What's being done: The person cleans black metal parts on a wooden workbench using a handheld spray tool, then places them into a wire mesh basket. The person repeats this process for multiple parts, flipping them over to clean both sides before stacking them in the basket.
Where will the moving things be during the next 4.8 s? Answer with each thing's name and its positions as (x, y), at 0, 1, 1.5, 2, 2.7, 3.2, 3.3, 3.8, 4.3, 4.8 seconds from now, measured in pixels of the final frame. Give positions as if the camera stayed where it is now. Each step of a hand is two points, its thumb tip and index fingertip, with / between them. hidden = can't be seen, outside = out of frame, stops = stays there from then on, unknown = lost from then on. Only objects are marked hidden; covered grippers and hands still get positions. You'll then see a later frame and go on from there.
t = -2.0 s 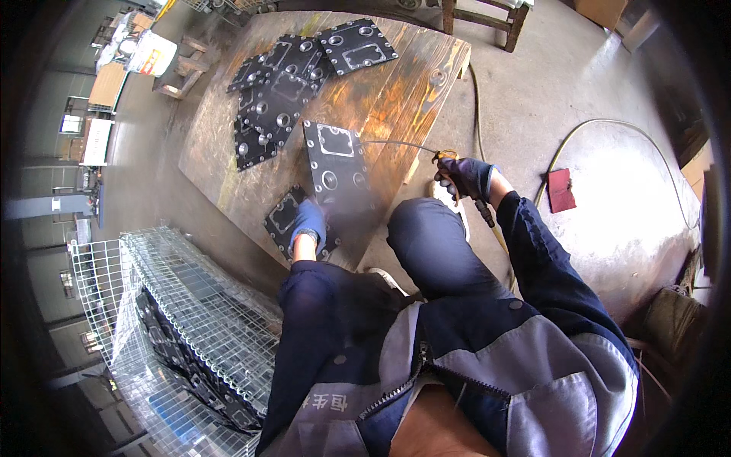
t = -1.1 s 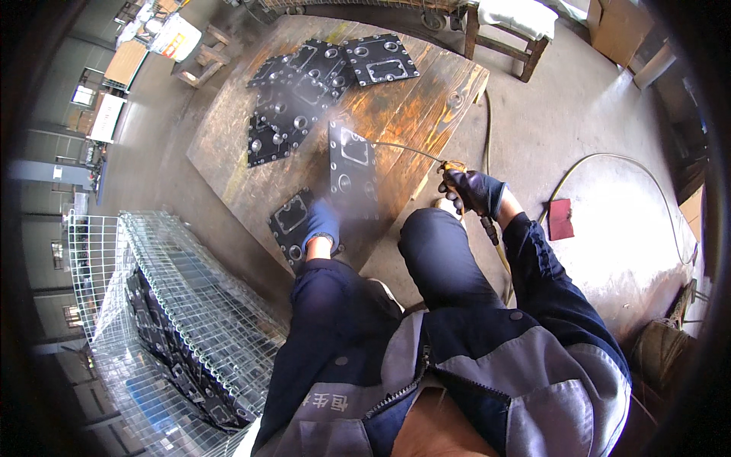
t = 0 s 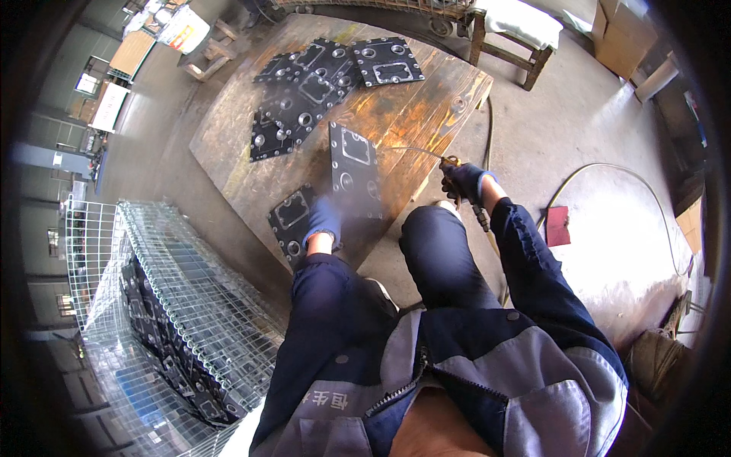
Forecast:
air spray gun with long nozzle: (450, 166) (489, 191) (504, 210) (515, 209) (476, 173) (413, 154) (400, 168) (466, 175) (482, 179) (469, 181)
black metal plate: (354, 169) (344, 180) (285, 233) (302, 229) (288, 223) stops
black metal plate: (311, 99) (311, 99) (311, 99) (311, 99) (295, 100) (352, 167) (352, 166) (353, 168) (383, 135) (388, 135)
left hand: (339, 203)/(332, 204) (341, 178)/(339, 176) (274, 243)/(276, 242) (274, 219)/(276, 224) (303, 141)/(306, 142) (349, 199)/(351, 202) (331, 190)/(328, 193) (340, 186)/(322, 186) (364, 159)/(350, 146) (367, 155)/(358, 142)
right hand: (441, 165)/(440, 178) (488, 204)/(483, 208) (493, 214)/(492, 221) (512, 223)/(510, 220) (478, 173)/(474, 179) (412, 169)/(419, 163) (401, 174)/(406, 170) (459, 193)/(458, 192) (477, 180)/(469, 197) (461, 183)/(458, 193)

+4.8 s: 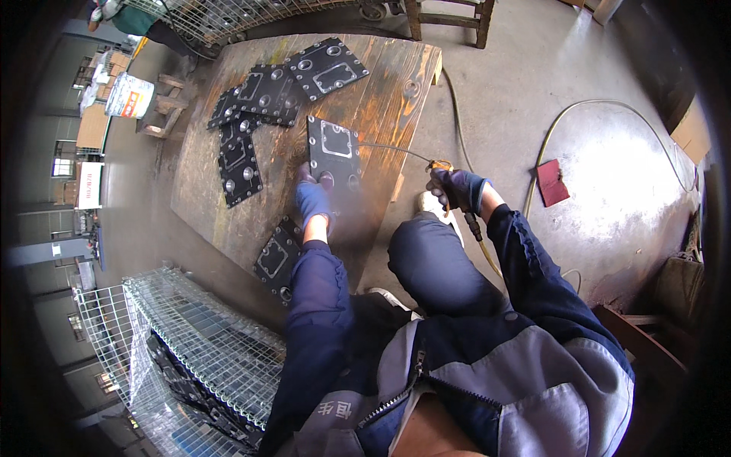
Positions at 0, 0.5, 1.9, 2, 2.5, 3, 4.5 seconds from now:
air spray gun with long nozzle: (441, 169) (430, 160) (439, 148) (431, 142) (452, 173) (464, 173) (488, 172)
black metal plate: (335, 158) (332, 157) (334, 158) (336, 156) (336, 163) (332, 171) (279, 266)
left hand: (328, 175)/(316, 165) (329, 175)/(311, 167) (328, 173)/(308, 164) (330, 173)/(311, 164) (317, 164)/(314, 164) (324, 173)/(320, 169) (265, 175)/(257, 164)
right hand: (433, 174)/(433, 185) (428, 164)/(429, 178) (431, 151)/(428, 166) (426, 150)/(424, 165) (450, 189)/(449, 194) (463, 190)/(462, 189) (484, 178)/(485, 173)

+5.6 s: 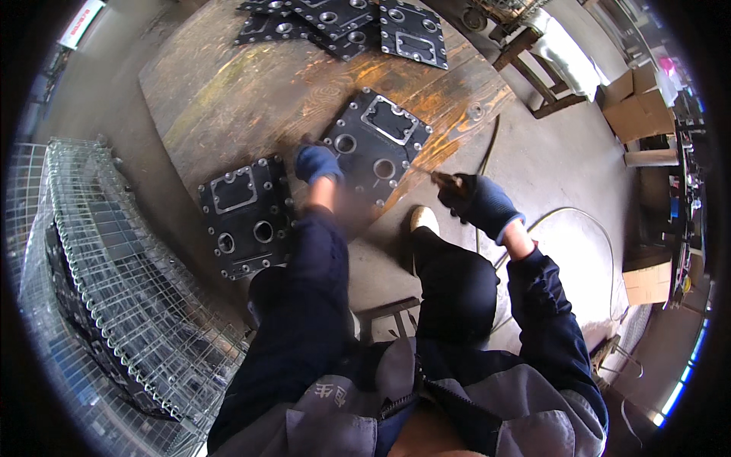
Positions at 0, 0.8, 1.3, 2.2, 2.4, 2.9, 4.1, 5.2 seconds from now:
air spray gun with long nozzle: (445, 182) (495, 227) (474, 221) (495, 223) (495, 221) (501, 222) (503, 257) (509, 187)
black metal plate: (373, 144) (418, 137) (406, 139) (406, 138) (410, 140) (414, 143) (240, 194) (226, 207)
left hand: (331, 138)/(324, 147) (391, 153)/(373, 131) (384, 148)/(373, 128) (392, 152)/(378, 130) (395, 152)/(382, 133) (403, 156)/(392, 137) (205, 216)/(207, 201) (321, 68)/(318, 70)
right hand: (444, 194)/(447, 193) (491, 228)/(476, 239) (468, 222)/(456, 231) (480, 241)/(480, 241) (482, 228)/(474, 234) (495, 229)/(477, 230) (496, 260)/(490, 264) (504, 192)/(493, 193)

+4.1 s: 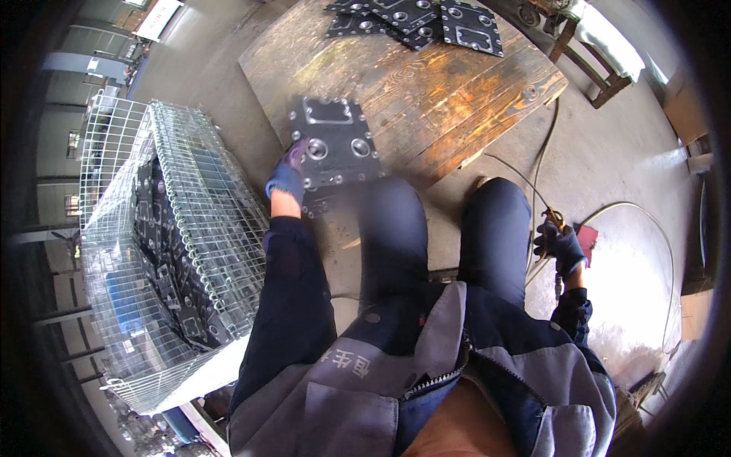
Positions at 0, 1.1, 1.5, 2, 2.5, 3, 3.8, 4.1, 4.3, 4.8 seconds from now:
air spray gun with long nozzle: (554, 219) (557, 151) (554, 178) (539, 132) (528, 202) (516, 201) (521, 192) (524, 193) (523, 192) (540, 167)
black metal plate: (332, 139) (319, 155) stops
black metal plate: (472, 27) (472, 27) (474, 31) (456, 76) (451, 103) (444, 103) (438, 99) (447, 102) stops
left hand: (302, 146)/(305, 140) (400, 55)/(399, 57) (450, 37)/(447, 39) (424, 90)/(423, 88) (422, 125)/(417, 119) (413, 121)/(411, 120) (409, 118)/(406, 114) (420, 121)/(418, 119) (416, 119)/(414, 117) (420, 110)/(418, 114)
right hand: (547, 221)/(543, 227) (551, 154)/(545, 158) (556, 179)/(541, 179) (531, 135)/(529, 143) (518, 205)/(512, 216) (509, 208)/(504, 215) (516, 194)/(506, 215) (522, 192)/(509, 212) (517, 192)/(507, 212) (535, 167)/(521, 184)

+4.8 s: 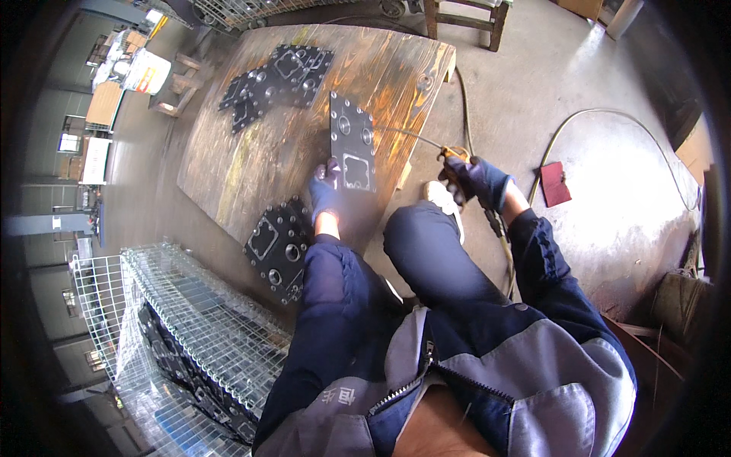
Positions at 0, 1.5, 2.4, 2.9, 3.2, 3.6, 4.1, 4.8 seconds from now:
air spray gun with long nozzle: (455, 154) (505, 190) (445, 127) (480, 168) (480, 163) (439, 144) (473, 185) (463, 178)
black metal plate: (352, 142) (267, 234) (274, 250) stops
black metal plate: (286, 72) (286, 72) (286, 72) (283, 79) (296, 74) (331, 118) (354, 139) (351, 132)
left hand: (331, 165)/(333, 168) (243, 258)/(251, 253) (262, 159)/(255, 155) (256, 109)/(260, 111) (292, 98)/(298, 101) (331, 146)/(327, 148) (343, 159)/(333, 160) (334, 153)/(324, 154)
right hand: (449, 158)/(447, 180) (497, 194)/(496, 205) (438, 136)/(441, 140) (476, 165)/(476, 177) (473, 161)/(471, 172) (429, 149)/(431, 159) (466, 187)/(461, 206) (457, 178)/(454, 197)

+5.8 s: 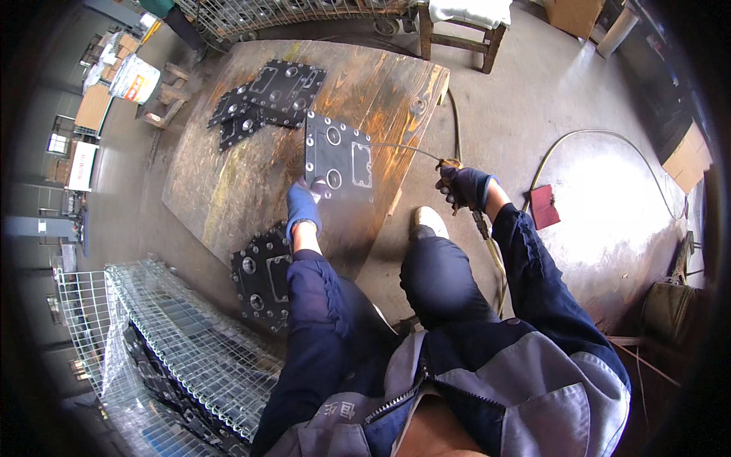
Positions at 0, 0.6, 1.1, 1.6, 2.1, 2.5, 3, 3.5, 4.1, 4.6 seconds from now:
air spray gun with long nozzle: (449, 167) (454, 196) (466, 198) (516, 213) (519, 224) (532, 202) hidden hidden (405, 67) (432, 97)
black metal plate: (338, 158) (335, 159) (341, 178) (338, 175) (251, 272) (265, 269) (258, 280) stops
small dark stool: (421, 315) (421, 315) (421, 315) hidden hidden hidden (443, 312) (434, 292) stops
left hand: (322, 180)/(319, 179) (318, 176)/(306, 172) (322, 181)/(322, 184) (321, 177)/(324, 180) (243, 292)/(252, 285) (279, 308)/(274, 315) (442, 319)/(436, 315) (463, 298)/(464, 300) (310, 141)/(314, 143) (296, 117)/(281, 115)
right hand: (437, 171)/(439, 181) (448, 202)/(449, 212) (459, 209)/(463, 214) (507, 221)/(505, 221) (511, 229)/(509, 238) (521, 210)/(518, 209) (381, 148)/(391, 119) (366, 112)/(375, 90) (396, 79)/(407, 74) (423, 106)/(423, 94)

